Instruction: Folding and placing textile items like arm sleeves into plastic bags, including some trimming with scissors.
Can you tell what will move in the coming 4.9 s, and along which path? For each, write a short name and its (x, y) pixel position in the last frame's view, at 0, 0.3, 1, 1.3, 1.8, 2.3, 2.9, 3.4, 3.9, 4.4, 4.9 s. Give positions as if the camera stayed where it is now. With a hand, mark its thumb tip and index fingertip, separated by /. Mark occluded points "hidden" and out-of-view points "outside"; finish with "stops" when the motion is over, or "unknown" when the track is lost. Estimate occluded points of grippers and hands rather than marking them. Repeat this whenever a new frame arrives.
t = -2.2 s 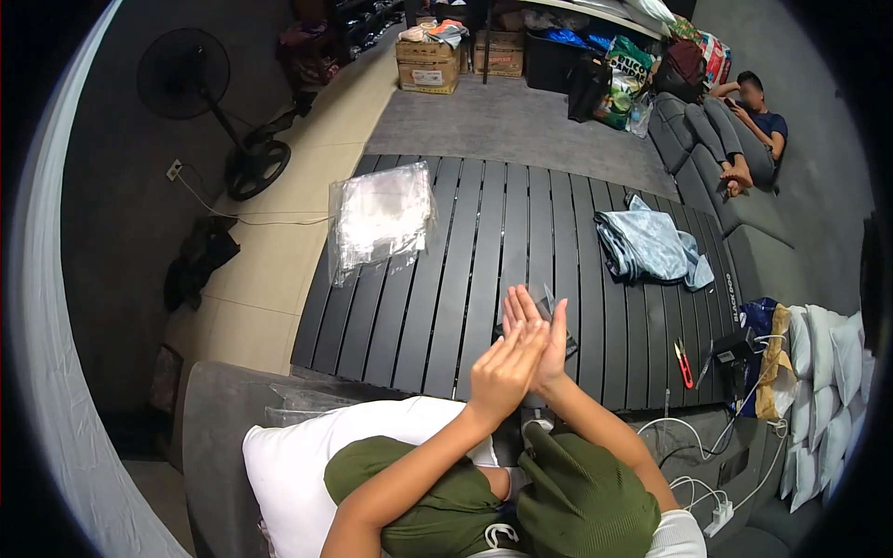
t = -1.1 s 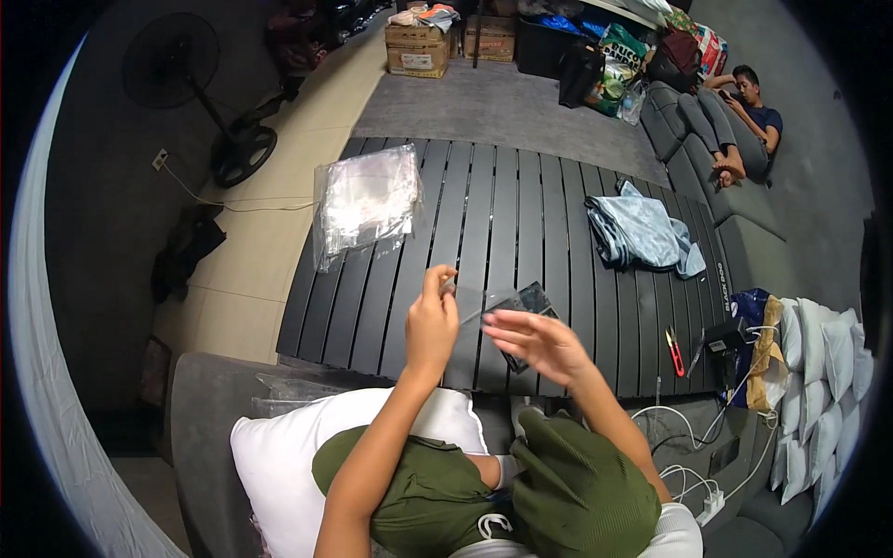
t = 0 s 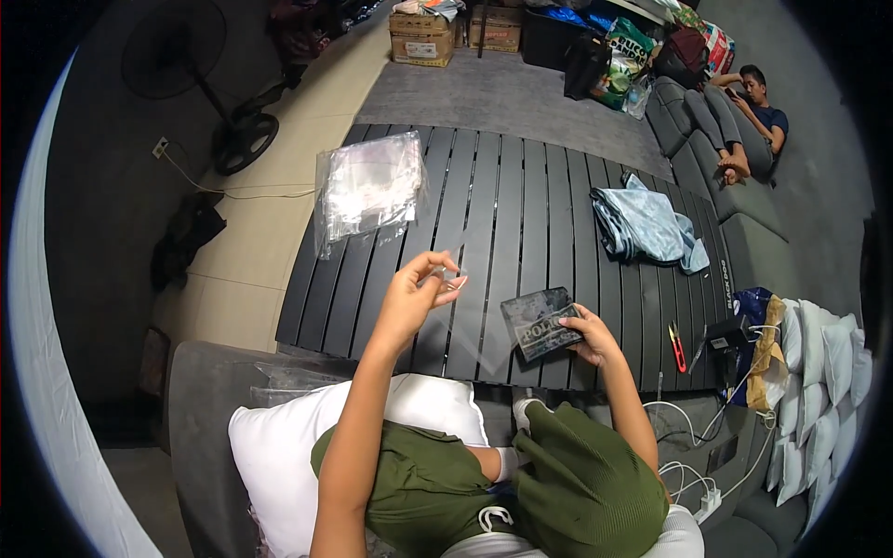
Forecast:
folded dark camouflage POLICE sleeves: (543, 322) (552, 335) (550, 358) (552, 363) (552, 358) (557, 334) (561, 343) (558, 324) (555, 310) (541, 310) (530, 314)
clear plastic bag: (472, 315) (438, 295) (491, 291) (496, 290) (499, 288) (523, 297) (535, 302) (538, 303) (549, 308) (531, 306) (526, 298)
left hand: (440, 274)/(454, 263) (421, 269)/(424, 252) (497, 328)/(514, 308) (499, 332)/(514, 313) (504, 339)/(525, 313) (519, 352)/(540, 328) (530, 365)/(546, 329) (562, 363)/(558, 330) (585, 374)/(586, 340) (503, 308)/(500, 288) (499, 297)/(507, 289)
right hand: (563, 319)/(562, 307) (570, 333)/(578, 311) (562, 357)/(556, 345) (563, 363)/(549, 345) (550, 340)/(539, 345) (564, 317)/(551, 327) (574, 351)/(575, 328) (569, 335)/(560, 328) (577, 323)/(564, 323) (552, 340)/(537, 324) (557, 331)/(544, 307)

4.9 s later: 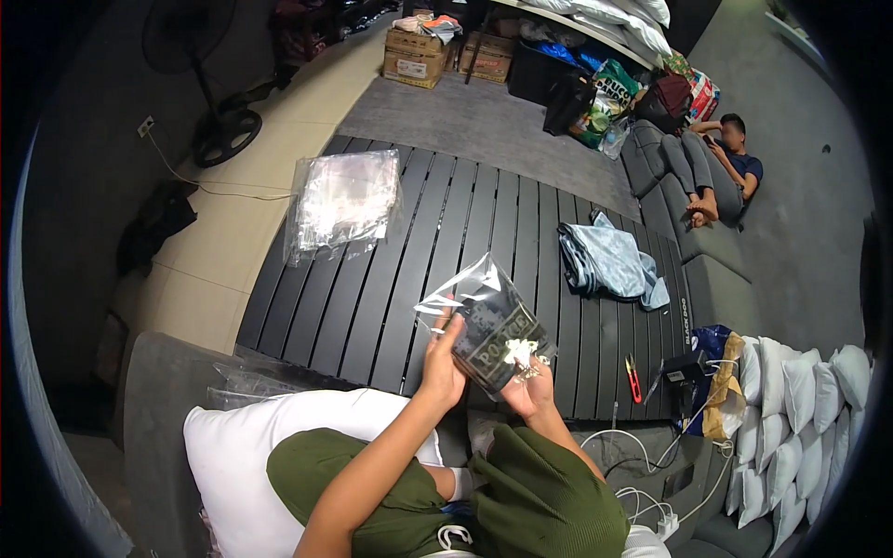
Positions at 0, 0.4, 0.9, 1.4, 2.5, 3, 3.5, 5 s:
folded dark camouflage POLICE sleeves: (497, 336) (490, 332) (503, 323) (492, 324) (458, 302) (475, 332) (479, 332) (485, 373)
clear plastic bag: (487, 324) (487, 324) (503, 325) (496, 333) (461, 317) (475, 340) (480, 338) (485, 364)
left hand: (461, 321)/(469, 313) (497, 346)/(492, 326) (490, 337)/(495, 324) (457, 317)/(486, 316) (431, 311)/(461, 305) (434, 335)/(423, 309) (458, 381)/(476, 353) (463, 330)/(452, 328)
right hand: (516, 357)/(503, 333) (527, 333)/(502, 330) (516, 361)/(499, 329) (493, 370)/(476, 342) (529, 386)/(500, 380) (517, 353)/(518, 339) (516, 368)/(514, 352) (507, 342)/(508, 336)

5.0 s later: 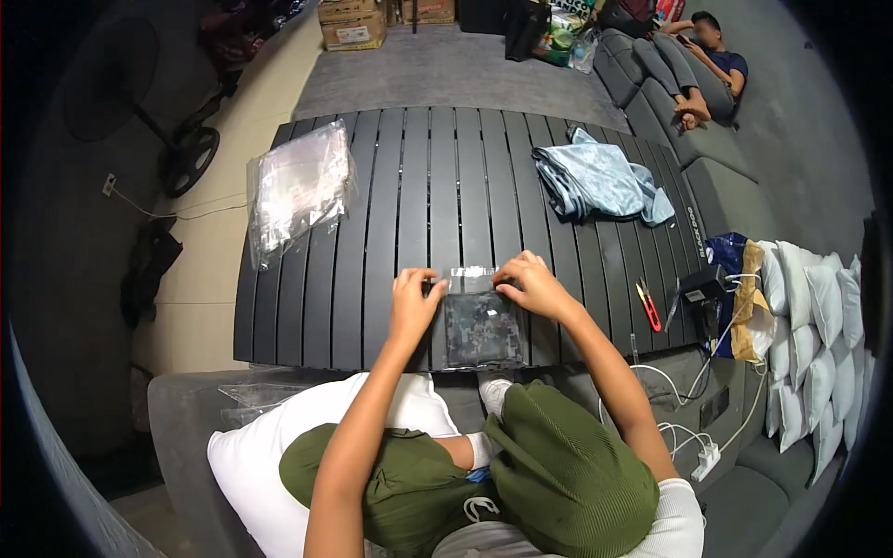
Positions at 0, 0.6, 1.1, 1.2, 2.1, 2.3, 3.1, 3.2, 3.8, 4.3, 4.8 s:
folded dark camouflage POLICE sleeves: (483, 329) (481, 330) (480, 328) (479, 325) (477, 331) (477, 331) (475, 309) (476, 308) (474, 308) (477, 308) (465, 306)
clear plastic bag: (481, 319) (480, 324) (480, 322) (479, 316) (477, 327) (477, 327) (473, 301) (474, 300) (472, 300) (468, 288) (459, 290)
left hand: (450, 288)/(439, 288) (449, 280)/(447, 276) (446, 283)/(445, 279) (438, 282)/(437, 278) (444, 276)/(442, 275) (445, 277)/(442, 277) (428, 270)/(418, 261) (435, 278)/(431, 272) (435, 287)/(438, 276) (463, 307)/(460, 283) (462, 305)/(452, 277)
right hand: (500, 291)/(500, 284) (459, 280)/(459, 271) (473, 262)/(477, 260) (512, 239)/(513, 237) (452, 279)/(456, 274) (456, 273)/(461, 270) (563, 374)/(562, 377) (556, 384)/(558, 384) (567, 387)/(559, 376) (483, 310)/(478, 284) (472, 304)/(467, 270)

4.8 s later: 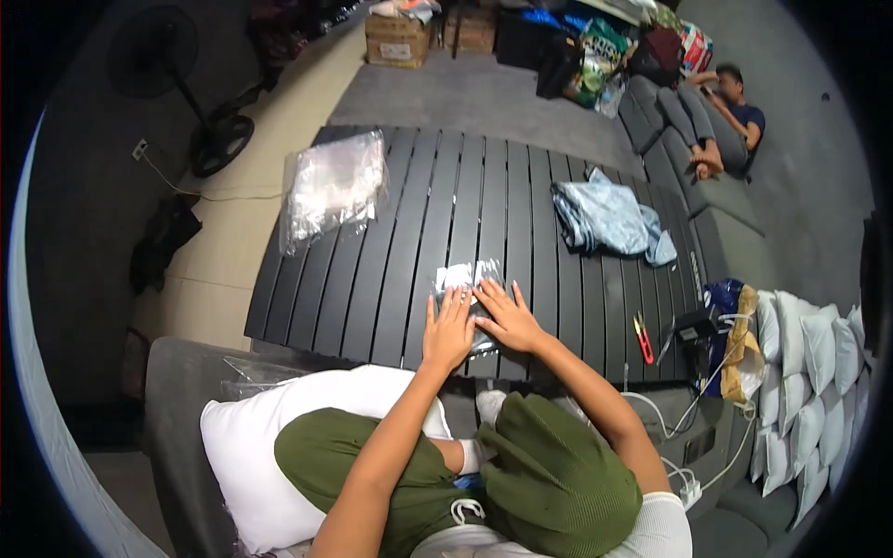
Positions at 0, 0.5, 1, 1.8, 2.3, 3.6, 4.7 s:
folded dark camouflage POLICE sleeves: (474, 318) (479, 321) (476, 319) (477, 319) (477, 320) (474, 321) (493, 280)
clear plastic bag: (470, 303) (477, 313) (475, 314) (477, 319) (477, 320) (474, 321) (493, 280)
left hand: (471, 317)/(466, 289) (445, 285)/(433, 281) (437, 277)/(437, 281) (441, 284)/(438, 283) (437, 293)/(437, 290) (428, 302)/(435, 298) (447, 316)/(459, 288)
right hand: (481, 317)/(480, 285) (490, 278)/(499, 280) (505, 266)/(504, 269) (513, 276)/(510, 274) (518, 291)/(513, 286) (517, 319)/(506, 301) (544, 310)/(540, 292)

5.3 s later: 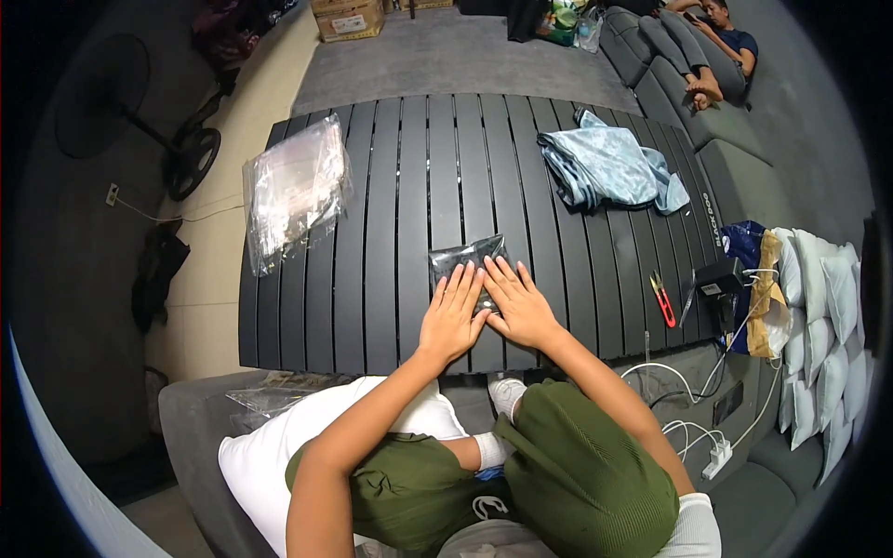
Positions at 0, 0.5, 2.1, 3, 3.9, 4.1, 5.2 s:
folded dark camouflage POLICE sleeves: (472, 275) (472, 273) (473, 272) (476, 272) (443, 298) (428, 349) hidden
clear plastic bag: (472, 275) (472, 273) (473, 272) (476, 272) (443, 298) (425, 350) hidden
left hand: (486, 311)/(478, 272) (488, 308)/(478, 269) (476, 282)/(460, 251) (461, 276)/(443, 251) (421, 287)/(425, 284) (408, 346)/(419, 342) (436, 315)/(420, 288)
right hand: (486, 312)/(485, 271) (488, 311)/(486, 268) (481, 289)/(475, 254) (486, 285)/(486, 250) (499, 264)/(494, 255) (517, 262)/(509, 256) (533, 271)/(526, 273)

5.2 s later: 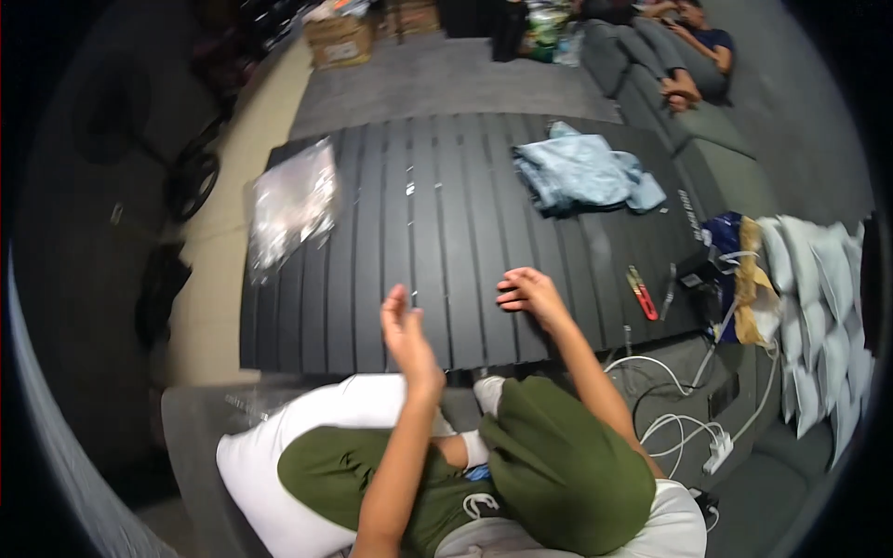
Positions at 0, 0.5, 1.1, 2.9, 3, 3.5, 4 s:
light blue camouflage arm sleeve: (575, 172) (574, 168) (634, 176) (465, 326) (464, 330) (496, 281) (463, 277)
left hand: (418, 313)/(404, 289) (470, 298)/(461, 273) (537, 294)/(506, 239) (409, 294)/(394, 286) (410, 291)/(396, 284) (387, 296)/(399, 302) (333, 296)/(328, 298)
right hand: (512, 274)/(506, 276) (579, 202)/(582, 194) (680, 123)/(675, 98) (505, 353)/(524, 323) (512, 356)/(527, 330) (548, 205)/(550, 201) (578, 256)/(593, 248)

